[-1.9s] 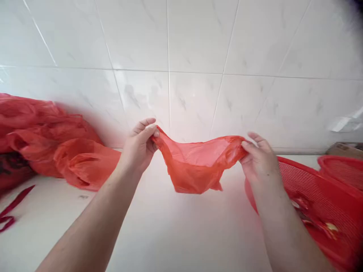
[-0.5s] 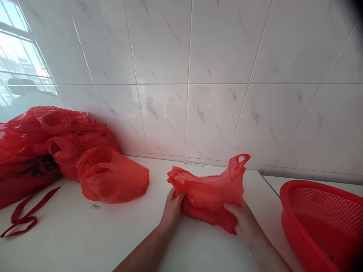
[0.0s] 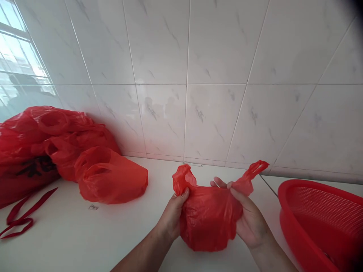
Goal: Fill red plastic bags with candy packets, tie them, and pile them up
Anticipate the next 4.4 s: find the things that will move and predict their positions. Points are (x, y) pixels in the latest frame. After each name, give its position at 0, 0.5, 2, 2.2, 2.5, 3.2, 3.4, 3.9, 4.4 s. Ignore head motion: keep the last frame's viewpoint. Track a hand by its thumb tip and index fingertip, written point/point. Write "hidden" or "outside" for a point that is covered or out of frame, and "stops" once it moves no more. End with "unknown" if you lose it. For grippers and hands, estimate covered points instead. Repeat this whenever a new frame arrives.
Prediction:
small red plastic bag: (209, 218) (209, 237) (211, 245) (212, 248) (214, 246) (211, 215) (213, 216) (211, 220) (209, 233)
left hand: (188, 189)/(195, 192) (195, 197)/(192, 208) (200, 208)/(206, 214) (205, 209)/(212, 209) (204, 207)/(213, 205) (178, 187)/(184, 199) (192, 202)/(189, 187) (190, 195)/(196, 200) (195, 197)/(196, 204)
right hand: (231, 188)/(228, 188) (212, 202)/(203, 190) (208, 209)/(215, 214) (205, 208)/(206, 204) (211, 206)/(205, 201) (235, 190)/(231, 186) (232, 193)/(230, 184) (226, 192)/(219, 197) (209, 213)/(200, 206)

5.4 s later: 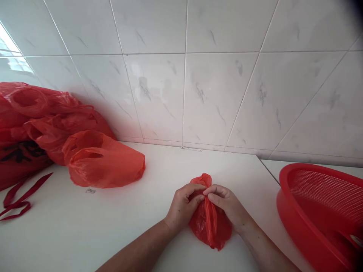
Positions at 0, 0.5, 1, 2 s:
small red plastic bag: (210, 219) (207, 221) (208, 216) (211, 206)
left hand: (201, 196)/(208, 192) (196, 199)/(203, 202) (201, 200)/(200, 206) (205, 221)/(216, 227)
right hand: (210, 193)/(207, 195) (204, 204)/(207, 202) (211, 200)/(207, 198) (214, 188)/(216, 188)

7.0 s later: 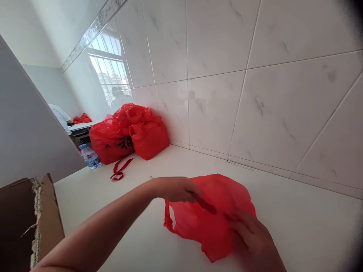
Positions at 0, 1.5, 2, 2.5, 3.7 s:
orange-red plastic bag: (211, 214) (221, 208) (248, 210) (257, 220) (251, 229)
left hand: (191, 198)/(203, 204) (200, 172)/(207, 172) unknown
right hand: (243, 232)/(232, 224) (264, 222)/(256, 217) (301, 218)/(292, 209) unknown

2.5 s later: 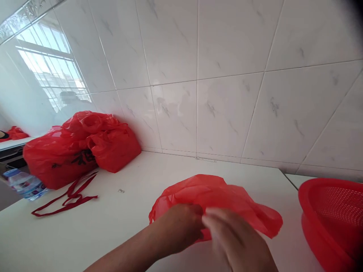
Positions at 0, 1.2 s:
orange-red plastic bag: (213, 202) (212, 212)
left hand: (200, 237)/(206, 241) (189, 194)/(190, 193)

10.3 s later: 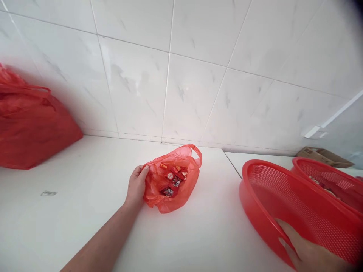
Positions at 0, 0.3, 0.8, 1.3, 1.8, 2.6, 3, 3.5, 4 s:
orange-red plastic bag: (172, 181) (170, 182) (175, 181) (173, 174) (178, 175) (189, 171) (190, 173) (186, 167) (183, 175)
left hand: (149, 168)/(148, 171) (151, 167)/(150, 170) (169, 206)/(161, 173) (134, 176)/(136, 180) (138, 128)/(139, 127) (172, 121)/(171, 122) (182, 162)/(173, 136) (167, 146)/(169, 148) (165, 151)/(165, 158)

